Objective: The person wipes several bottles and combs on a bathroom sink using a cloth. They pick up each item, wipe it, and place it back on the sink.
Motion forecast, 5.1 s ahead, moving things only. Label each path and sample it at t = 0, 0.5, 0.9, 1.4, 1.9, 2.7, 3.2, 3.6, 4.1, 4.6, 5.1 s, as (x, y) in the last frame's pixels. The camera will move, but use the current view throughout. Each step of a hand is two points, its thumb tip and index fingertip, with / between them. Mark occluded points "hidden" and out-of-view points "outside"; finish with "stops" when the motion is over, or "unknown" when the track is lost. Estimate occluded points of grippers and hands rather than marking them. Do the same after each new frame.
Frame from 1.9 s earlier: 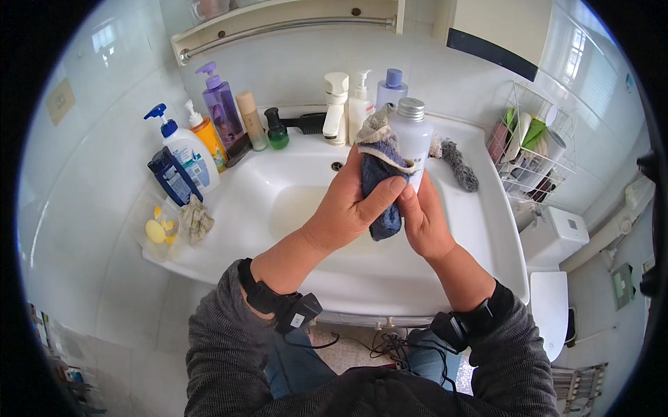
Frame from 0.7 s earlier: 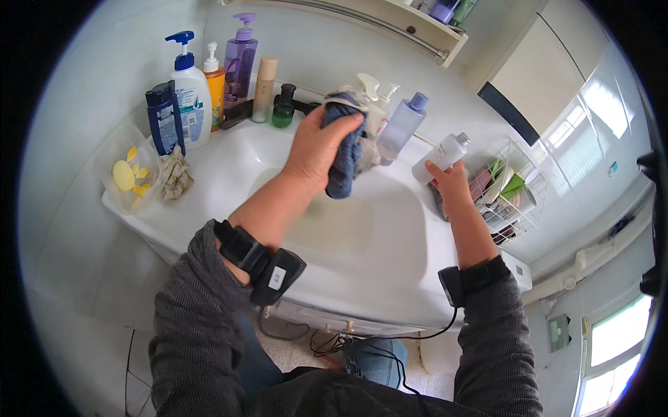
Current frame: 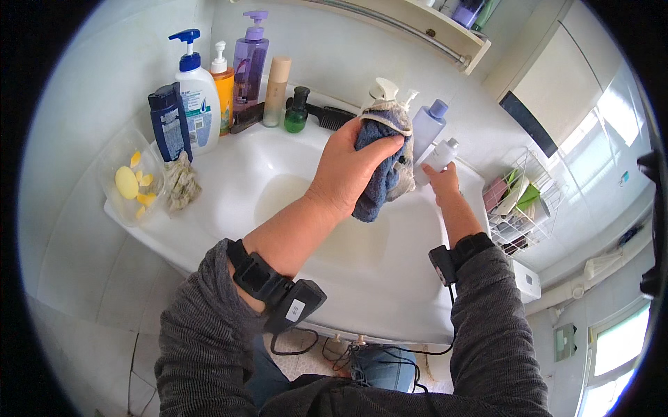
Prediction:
blue and grey cloth: (383, 158) (382, 161) (383, 160) (379, 155) (367, 140) (418, 147) (406, 146) (399, 140) (390, 136) (413, 211) (415, 245)
small white bottle with silver cap: (438, 161) (443, 169) (455, 170) stops
translucent lavender bottle with blue cap: (426, 129) (426, 129) (426, 129) (426, 129) (430, 142) (421, 204) (411, 244) (406, 223) (419, 228) (461, 188) (516, 196)
left hand: (401, 136)/(397, 128) (402, 139)/(399, 129) (401, 136)/(397, 127) (393, 130)/(390, 122) (366, 104)/(369, 99) (427, 168)/(426, 133) (410, 154)/(407, 133) (406, 151)/(402, 129) (397, 129)/(393, 118) (434, 179)/(427, 169) (439, 195)/(438, 214)
right hand: (421, 165)/(439, 162) (426, 174)/(453, 173) (433, 151)/(480, 139) (407, 142)/(444, 137) (414, 146)/(431, 139) (397, 232)/(435, 190) (416, 259)/(382, 208) (384, 268)/(383, 216) (416, 250)/(382, 209) (429, 199)/(433, 178) (472, 195)/(495, 182)

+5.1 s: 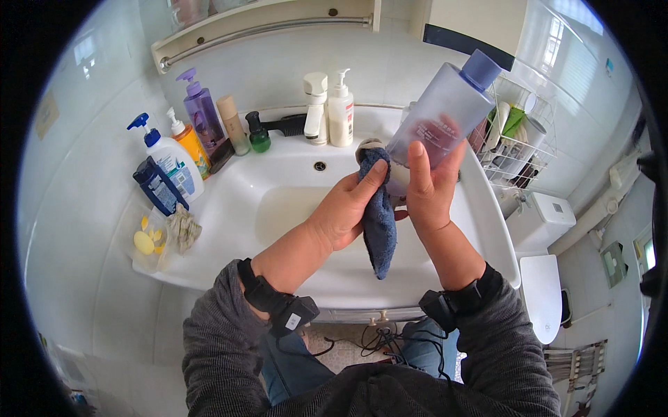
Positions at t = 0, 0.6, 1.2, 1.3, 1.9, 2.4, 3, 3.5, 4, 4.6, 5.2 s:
blue and grey cloth: (379, 212) (368, 207) (326, 121) (342, 124) (389, 150) (328, 126) (416, 170) (401, 166) (367, 133) (413, 174) (368, 225)
translucent lavender bottle with blue cap: (438, 123) (434, 110) (361, 165) (374, 154) (418, 114) (365, 160) (427, 120) (424, 122) (374, 202) (445, 120) (415, 134)
left hand: (378, 157)/(397, 174) (372, 157)/(384, 171) (347, 150)/(335, 118) (369, 161)/(349, 118) (398, 197)/(394, 138) (347, 147)/(326, 109) (406, 219)/(427, 173) (400, 206)/(408, 152) (376, 167)/(366, 112) (402, 200)/(414, 161) (387, 163)/(401, 188)
right hand: (408, 143)/(441, 120) (431, 139)/(443, 106) (362, 180)/(365, 144) (371, 171)/(374, 141) (441, 130)/(416, 113) (376, 168)/(367, 142) (445, 124)/(415, 121) (439, 126)/(405, 123) (386, 163)/(377, 140) (471, 126)/(427, 116) (422, 155)/(439, 113)

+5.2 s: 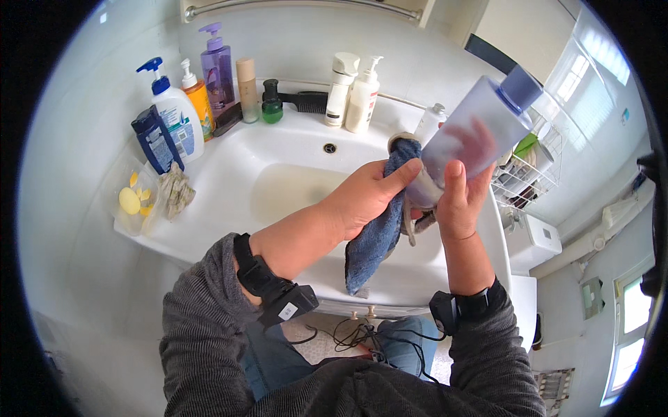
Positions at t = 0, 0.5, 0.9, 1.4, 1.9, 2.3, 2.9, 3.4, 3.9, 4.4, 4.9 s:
blue and grey cloth: (384, 217) (327, 132) (318, 128) (321, 129) (324, 130) (353, 147) (398, 183) (408, 165) (408, 165) (410, 147) (433, 134)
translucent lavender bottle with blue cap: (472, 136) (460, 97) (403, 107) (400, 100) (403, 95) stops
dark blue shampoo bottle: (157, 140) (157, 140) (157, 140) (157, 140) (157, 140) (157, 140) (157, 140) (157, 140) (159, 139) (275, 101) (398, 181)
left hand: (417, 157)/(422, 185) (314, 71)/(331, 79) (303, 68)/(320, 77) (306, 70)/(319, 78) (311, 69)/(329, 78) (355, 87)/(378, 106) (404, 147)/(405, 139) (162, 125)/(125, 107) (164, 138)/(148, 132) (290, 97)/(258, 71) (404, 175)/(403, 138)
right hand: (458, 157)/(474, 121) (456, 91)/(478, 89) (391, 113)/(420, 104) (388, 110)/(419, 100) (394, 106)/(429, 97) (408, 147)/(413, 123) (409, 151)/(383, 156) (441, 139)/(398, 128) (438, 137)/(396, 127) (440, 139)/(410, 126) (425, 137)/(425, 127)

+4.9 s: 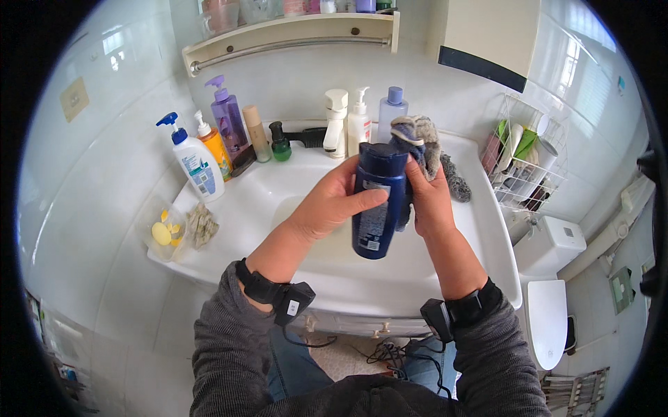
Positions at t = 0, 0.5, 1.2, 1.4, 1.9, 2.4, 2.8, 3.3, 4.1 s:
blue and grey cloth: (417, 151) (410, 151) (408, 195) (415, 186) (425, 167) (414, 173) (417, 168) (389, 187) (384, 198)
dark blue shampoo bottle: (378, 200) (377, 205) (360, 202) (361, 200) (384, 181) (389, 187) (378, 177) (342, 165) (338, 157)
left hand: (384, 194)/(384, 161) (388, 202)/(389, 171) (358, 168)/(376, 162) (363, 174)/(378, 161) (381, 197)/(381, 164) (382, 201)/(386, 167) (382, 188)/(376, 157) (325, 137)/(330, 128) (320, 140)/(320, 119)
right hand: (408, 155)/(411, 146) (422, 151)/(414, 158) (399, 167)/(380, 159) (398, 171)/(376, 165) (420, 156)/(398, 154) (422, 153)/(399, 153) (428, 153)/(402, 150) (406, 164)/(371, 170) (386, 167)/(361, 185)

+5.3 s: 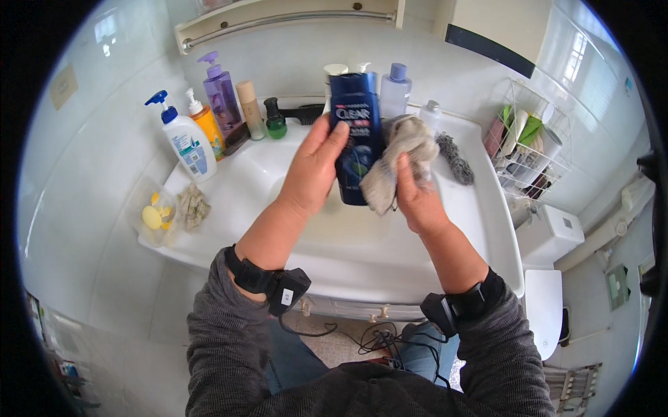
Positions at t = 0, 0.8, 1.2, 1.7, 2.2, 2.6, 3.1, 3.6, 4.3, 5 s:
blue and grey cloth: (401, 160) (419, 156) (416, 159) (427, 146) (434, 159) (432, 150) (411, 158) (382, 182) (379, 177) (337, 276)
dark blue shampoo bottle: (357, 139) (387, 163) (388, 163) (390, 177) (388, 194) (390, 183) (349, 125) (344, 112) (339, 80) (452, 136)
left hand: (343, 122)/(356, 112) (376, 154)/(385, 141) (375, 157)/(382, 151) (385, 173)/(386, 155) (381, 167)/(404, 171) (397, 178)/(402, 174) (339, 114)/(366, 114) (347, 135)/(350, 124) (325, 41)/(300, 15) (460, 128)/(461, 103)
right hand: (393, 154)/(386, 147) (392, 149)/(392, 143) (409, 136)/(404, 136) (412, 139)/(405, 133) (434, 167)/(387, 134) (421, 136)/(413, 131) (427, 132)/(388, 135) (373, 155)/(351, 165) (373, 144)/(346, 177) (329, 288)/(324, 286)

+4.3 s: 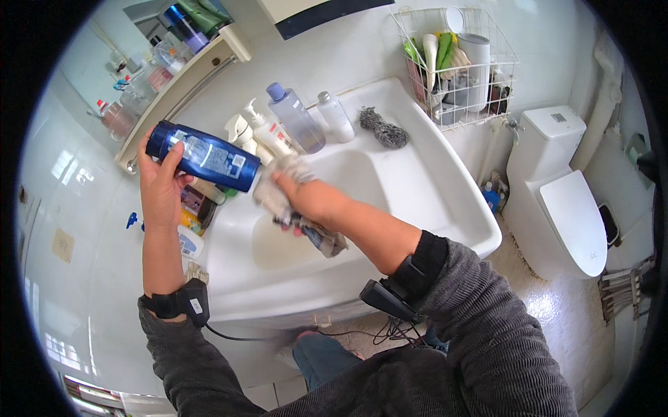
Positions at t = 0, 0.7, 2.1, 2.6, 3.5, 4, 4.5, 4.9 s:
blue and grey cloth: (292, 198) (298, 294) (292, 192) (296, 182) (309, 172) (302, 171) (300, 176) (307, 173)
dark blue shampoo bottle: (205, 157) (351, 115) (313, 110) stops
white bottle with blue pump: (186, 242) (186, 242) (186, 242) (186, 242) (186, 242) (167, 227) (182, 226) (200, 189)
left hand: (178, 141)/(161, 127) (354, 102)/(345, 77) (256, 161)/(261, 142) (275, 184)/(268, 162) (248, 172)/(230, 144) (185, 214)/(154, 236) (195, 223)/(176, 234) (217, 199)/(194, 185)
right hand: (266, 178)/(269, 212) (286, 308)/(295, 304) (274, 207)/(277, 199) (296, 191)/(290, 175) (311, 143)/(288, 144) (311, 140)/(284, 138) (301, 146)/(282, 143) (294, 146)/(274, 140)

